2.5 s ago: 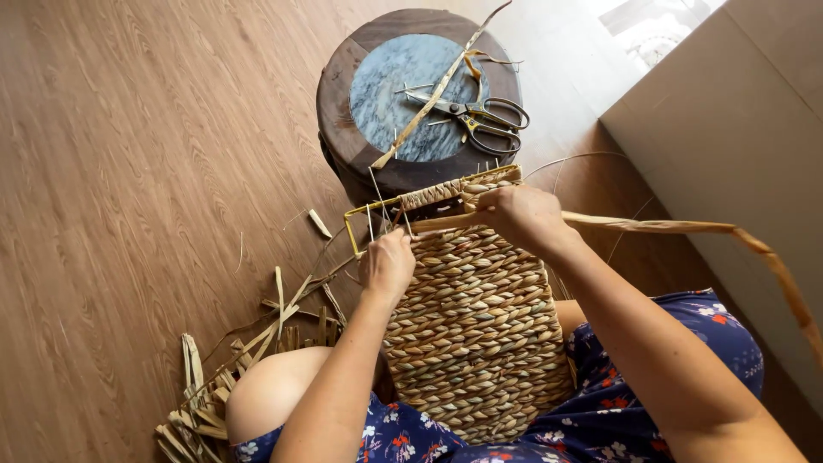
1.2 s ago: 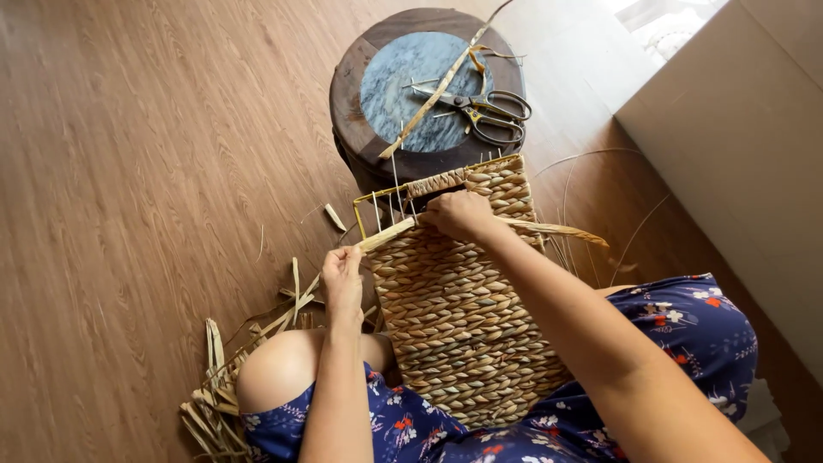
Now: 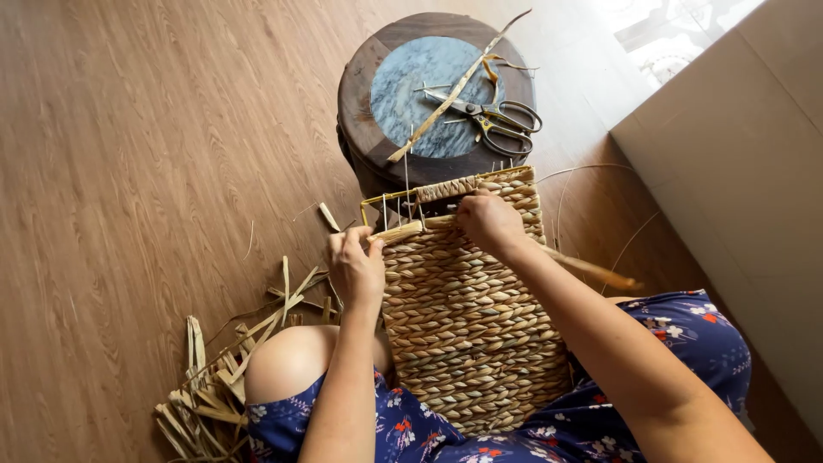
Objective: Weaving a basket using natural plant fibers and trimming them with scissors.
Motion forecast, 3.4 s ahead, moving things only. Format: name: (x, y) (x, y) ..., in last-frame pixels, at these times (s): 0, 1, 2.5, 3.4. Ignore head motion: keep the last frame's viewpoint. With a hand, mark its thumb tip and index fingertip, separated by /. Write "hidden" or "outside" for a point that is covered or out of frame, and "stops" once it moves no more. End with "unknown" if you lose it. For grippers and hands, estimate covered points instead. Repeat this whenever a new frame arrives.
long golden-tan fiber strand: (495, 235) (408, 322) (370, 246) (378, 245)
left hand: (380, 240)/(369, 232) (379, 240)/(387, 234) (358, 247)/(358, 247) (358, 229)/(367, 223)
right hand: (458, 213)/(462, 215) (409, 231)/(407, 222) (403, 236)/(403, 228) (391, 230)/(397, 225)

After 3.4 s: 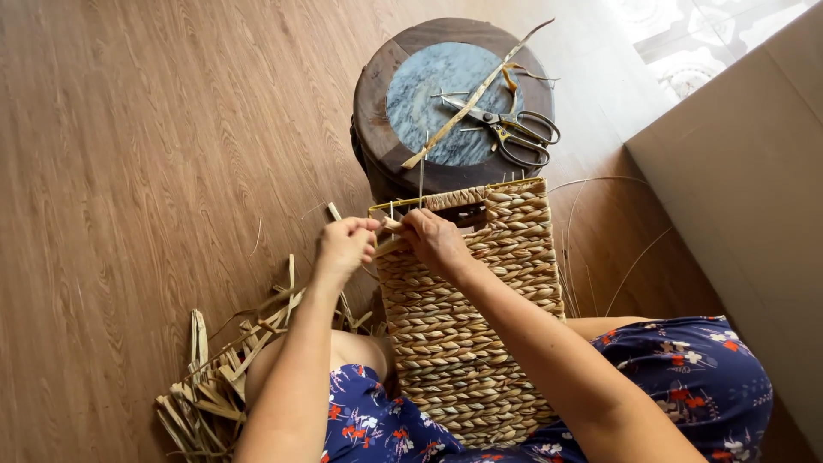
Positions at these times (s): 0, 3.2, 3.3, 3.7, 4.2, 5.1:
woven basket with wire frame: (473, 324) (475, 302) (480, 305) (482, 320) stops
long golden-tan fiber strand: (388, 244) (380, 290) (371, 293) (270, 279) (369, 305) (391, 278)
long pale fiber strand: hidden hidden hidden (197, 316) (46, 223) (414, 234)
right hand: (402, 230)/(408, 226) (415, 230)/(420, 224) (416, 228)/(420, 223) (412, 232)/(416, 229) (413, 228)/(417, 226) (421, 254)/(425, 247)

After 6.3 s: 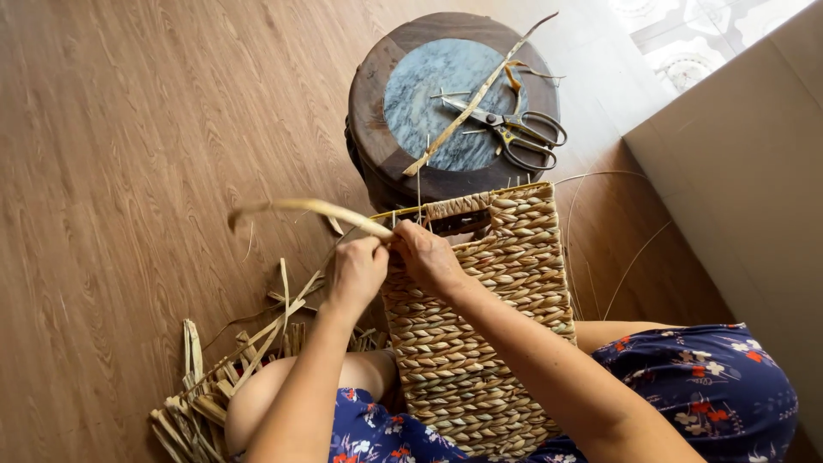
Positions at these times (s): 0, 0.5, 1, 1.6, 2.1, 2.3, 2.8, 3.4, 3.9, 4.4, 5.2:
long golden-tan fiber strand: (312, 207) (294, 250) (285, 260) (274, 272) (375, 310) (366, 311) (378, 309) (376, 313) (376, 309) (245, 292) (344, 247)
long pale fiber strand: hidden hidden hidden (267, 231) (328, 194) (318, 191) (407, 195) (230, 267) (159, 281) (310, 220) (392, 236)
left hand: (380, 243)/(378, 246) (387, 248)/(386, 242) (380, 262)/(377, 252) (374, 259)/(364, 260) (364, 265)/(370, 261) (366, 249)/(374, 241) (353, 250)/(361, 247) (193, 264)/(200, 269) (380, 342)/(361, 343) (364, 260)/(368, 257) (374, 234)/(402, 235)
right hand: (395, 243)/(399, 237) (398, 239)/(393, 233) (398, 230)/(401, 228) (380, 244)/(386, 237) (388, 249)/(383, 237) (387, 268)/(380, 243) (404, 250)/(392, 231) (403, 243)/(392, 234) (353, 264)/(355, 254) (349, 253)/(350, 244) (400, 227)/(407, 221)

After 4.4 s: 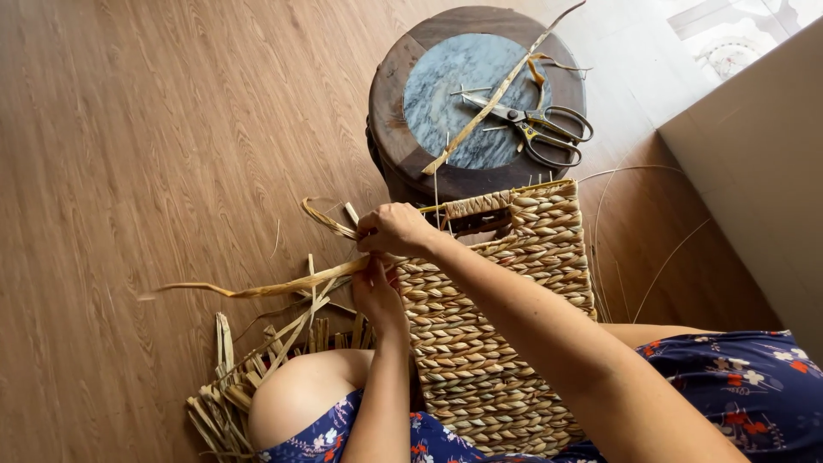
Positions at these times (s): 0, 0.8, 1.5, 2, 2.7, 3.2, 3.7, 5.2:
long golden-tan fiber strand: (264, 289) (357, 245) (328, 271) (507, 250) (482, 310) (488, 321) (496, 327) (509, 233)
long pale fiber strand: (324, 219) (404, 233) (401, 227) (371, 317) (325, 294) (461, 225) (550, 238) (528, 280)
left hand: (377, 258)/(381, 254) (386, 232)/(414, 232) (382, 255)/(382, 242) (398, 241)/(405, 241) (402, 233)/(405, 227) (414, 233)/(420, 226) (407, 226)/(411, 225) (424, 226)/(432, 226)
right hand: (362, 251)/(363, 242) (411, 224)/(419, 218) (408, 241)/(401, 230) (488, 277)/(482, 277) (414, 233)/(414, 231) (477, 223)/(484, 219) (451, 285)/(461, 274) (496, 232)/(501, 229)

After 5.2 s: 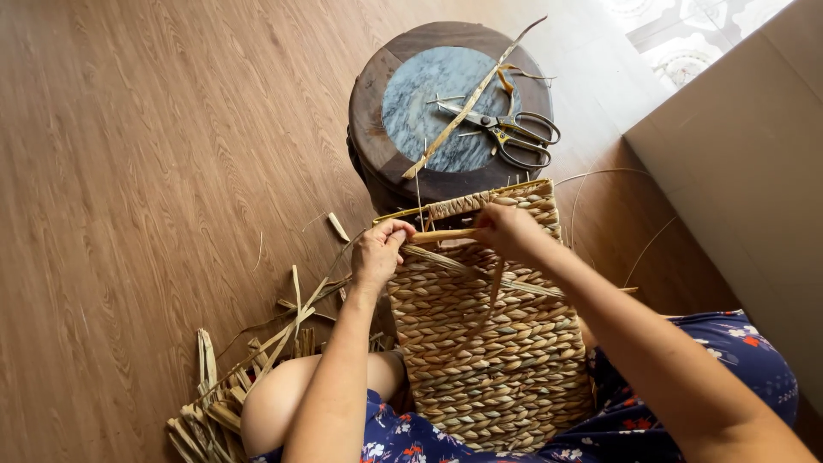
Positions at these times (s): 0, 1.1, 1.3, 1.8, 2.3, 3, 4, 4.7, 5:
long golden-tan fiber strand: (489, 238) (542, 228) (542, 249) (484, 273) (480, 260) (437, 238) (394, 163) (366, 212) (373, 215)
long pale fiber strand: (508, 283) (461, 159) (441, 134) (533, 195) (519, 244) (540, 247) (535, 270) (542, 292) (539, 287)
left hand: (406, 234)/(414, 233) (415, 233)/(410, 237) (413, 235)/(414, 232) (425, 236)/(432, 226) (415, 220)/(406, 213) (429, 240)/(428, 239) (422, 234)/(425, 233) (427, 229)/(426, 229) (426, 230)/(422, 226)
right hand: (476, 238)/(481, 235) (439, 224)/(432, 215) (429, 217)/(428, 205) (458, 233)/(463, 219) (473, 229)/(488, 221) (442, 231)/(452, 239) (448, 233)/(450, 236) (447, 222)/(455, 227) (443, 222)/(450, 223)

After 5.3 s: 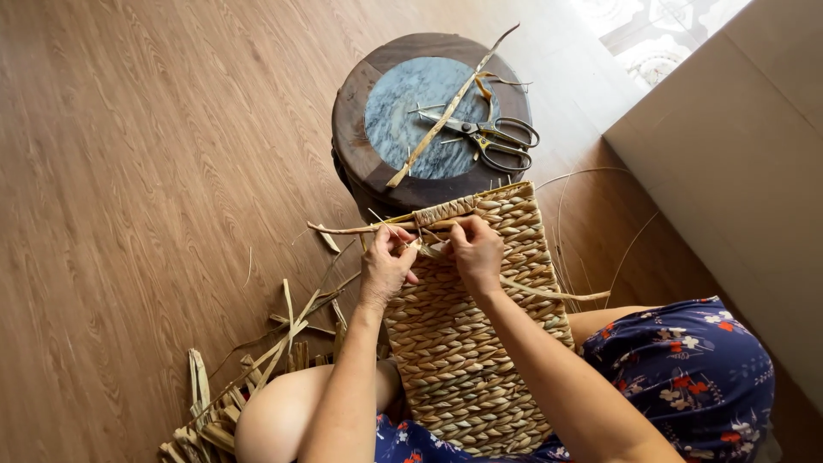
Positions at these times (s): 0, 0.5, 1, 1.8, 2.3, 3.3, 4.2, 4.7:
woven basket with wire frame: (473, 328) (469, 328) (464, 330) (474, 335) (475, 335) (459, 310) (471, 315) (470, 308)
long golden-tan fiber strand: (379, 228) (464, 226) (503, 224) (580, 224) (553, 214) (364, 170) (416, 189) (485, 239)
long pale fiber strand: (521, 288) (471, 273) (473, 270) (473, 270) (473, 270) (474, 263) (526, 214) (509, 220)
left hand: (418, 245)/(407, 239) (409, 244)/(404, 236) (365, 252)/(383, 253) (368, 234)/(385, 233) (378, 237)/(378, 249) (428, 212)/(426, 208) (408, 220)/(422, 207) (419, 199)/(405, 198)
right hand: (456, 224)/(452, 231) (487, 213)/(480, 216) (531, 210)/(525, 210) (555, 221)/(553, 215) (540, 215)/(542, 218) (422, 204)/(418, 199) (438, 227)/(429, 223) (429, 213)/(423, 215)

